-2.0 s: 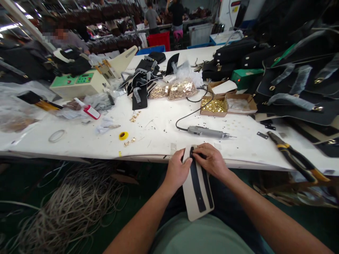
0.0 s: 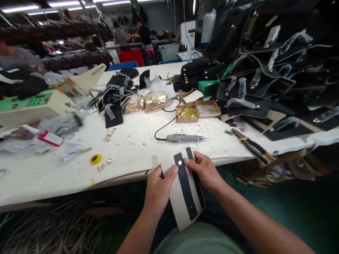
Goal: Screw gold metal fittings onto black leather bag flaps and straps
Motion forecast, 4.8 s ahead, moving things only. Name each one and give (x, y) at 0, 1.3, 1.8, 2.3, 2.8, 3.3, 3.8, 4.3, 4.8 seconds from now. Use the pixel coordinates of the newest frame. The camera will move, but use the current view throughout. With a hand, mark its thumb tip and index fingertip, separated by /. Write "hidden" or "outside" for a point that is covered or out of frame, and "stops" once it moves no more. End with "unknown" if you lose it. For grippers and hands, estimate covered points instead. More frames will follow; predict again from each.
black and beige leather bag flap: (184, 190) (167, 195) (159, 192) (160, 194) (160, 194) (161, 196) (163, 205) (164, 204) (167, 209)
yellow and black pliers: (251, 145) (247, 157) (174, 202) (178, 197) (183, 202) (188, 210) (188, 214) (190, 209) (193, 220)
left hand: (177, 168)/(176, 165) (159, 170)/(162, 171) (155, 171)/(159, 168) (156, 171)/(159, 165) (156, 173)/(160, 167) (158, 181)/(163, 170) (159, 184)/(164, 172) (159, 184)/(164, 172) (164, 192)/(171, 179)
right hand: (185, 161)/(183, 159) (241, 173)/(234, 173) (195, 225)/(183, 232) (196, 220)/(184, 224) (202, 222)/(191, 230) (202, 215)/(197, 238) (202, 220)/(199, 241) (203, 221)/(198, 236) (201, 229)/(202, 251)

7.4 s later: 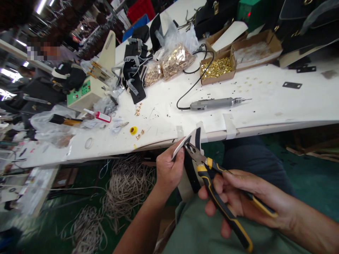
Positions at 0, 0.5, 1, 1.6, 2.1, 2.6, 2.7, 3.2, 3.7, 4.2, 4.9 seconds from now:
yellow and black pliers: (215, 181) (218, 182) (218, 174) (210, 161) (210, 169) (210, 174) (210, 173) (209, 160) (209, 169) (212, 178) (208, 161)
right hand: (223, 176)/(220, 193) (223, 178)/(226, 198) (220, 179)/(219, 195) (206, 175)/(217, 184) (214, 171)/(212, 182) (214, 170)/(215, 187) (214, 172)/(216, 189) (208, 175)/(222, 184) (214, 168)/(213, 182) (217, 175)/(220, 195) (207, 176)/(221, 186)

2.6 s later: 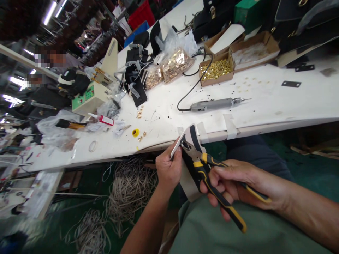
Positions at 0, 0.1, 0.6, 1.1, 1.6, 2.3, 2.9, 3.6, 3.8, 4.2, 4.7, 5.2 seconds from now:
black and beige leather bag flap: (189, 164) (188, 164) (190, 166) (188, 165) (187, 166) (189, 168) (188, 168) (184, 161) (184, 164) (185, 165) (185, 164) (182, 161)
yellow and black pliers: (211, 173) (212, 173) (212, 160) (208, 171) (211, 179) (209, 163) (208, 156) (196, 172) (198, 174) (199, 166) (196, 168) (193, 171)
right hand: (215, 169)/(217, 186) (215, 171)/(218, 188) (210, 175)/(223, 183) (215, 168)/(214, 181) (218, 174)/(221, 193) (208, 175)/(223, 185) (209, 165)/(217, 165) (209, 164)/(211, 181) (209, 167)/(212, 184) (204, 175)/(215, 185) (203, 163)/(207, 176) (205, 163)/(205, 179)

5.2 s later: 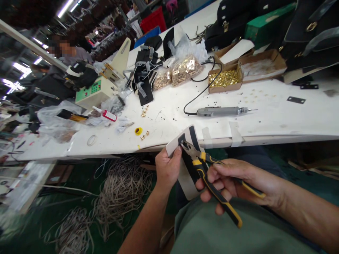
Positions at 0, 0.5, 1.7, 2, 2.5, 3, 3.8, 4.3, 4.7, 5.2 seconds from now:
black and beige leather bag flap: (187, 163) (189, 169) (190, 171) (189, 169) (195, 167) (193, 160) (199, 156) (198, 159) (196, 157) (195, 154)
yellow and black pliers: (209, 171) (213, 175) (211, 165) (214, 169) (215, 166) (278, 123) (329, 115) stops
left hand: (181, 146)/(182, 142) (182, 152)/(183, 145) (183, 152)/(187, 146) (183, 150)/(184, 146) (188, 143)/(186, 138) (185, 137)/(184, 132) (190, 135)/(189, 131) stops
right hand: (214, 166)/(213, 182) (216, 169)/(218, 188) (209, 177)/(223, 186) (212, 172)/(215, 185) (214, 166)/(215, 178) (274, 132)/(281, 135) (195, 128)/(198, 120) (192, 129)/(194, 122) stops

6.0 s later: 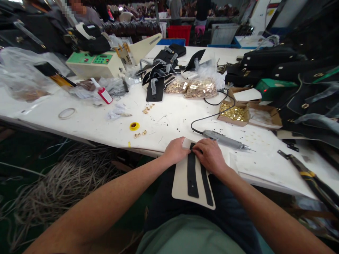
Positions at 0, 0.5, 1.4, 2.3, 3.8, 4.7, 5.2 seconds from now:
black and beige leather bag flap: (193, 176) (193, 175) (184, 181) (187, 186) (229, 230) (234, 233) (228, 226)
small gold metal fitting: hidden hidden (192, 147) (190, 149) (228, 215) (232, 213) (228, 210)
left hand: (190, 151)/(191, 146) (191, 151)/(190, 146) (183, 163)/(180, 162) (186, 176)/(189, 174) (218, 225)/(229, 225) (221, 232)/(229, 227) (220, 225)/(227, 220)
right hand: (194, 149)/(193, 150) (199, 149)/(199, 151) (211, 148)/(209, 145) (191, 150)/(188, 148) (230, 217)/(222, 214) (232, 216)/(226, 213) (228, 212)/(228, 217)

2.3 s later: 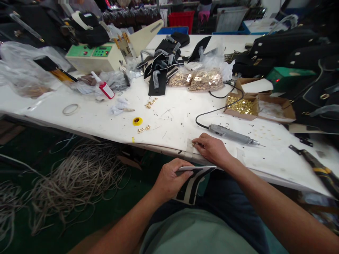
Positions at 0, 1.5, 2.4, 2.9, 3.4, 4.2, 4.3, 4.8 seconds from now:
black and beige leather bag flap: (193, 181) (240, 228) (246, 232) (238, 224) (245, 232) (248, 232) stops
small gold metal fitting: (194, 144) (239, 213) (244, 212) (239, 208) (243, 212) (249, 211) (248, 211) (252, 213)
left hand: (191, 172)/(195, 169) (227, 222)/(239, 223) (231, 231)/(240, 226) (230, 222)/(237, 218) (232, 229)/(240, 225) (231, 224)/(241, 223) (232, 226)/(241, 223) (238, 230)/(246, 225)
right hand: (196, 145)/(193, 143) (241, 215)/(231, 211) (243, 214)/(235, 211) (238, 209)/(237, 215) (240, 211)/(232, 209) (248, 214)/(241, 213) (247, 214)/(241, 214) (251, 214)/(242, 216)

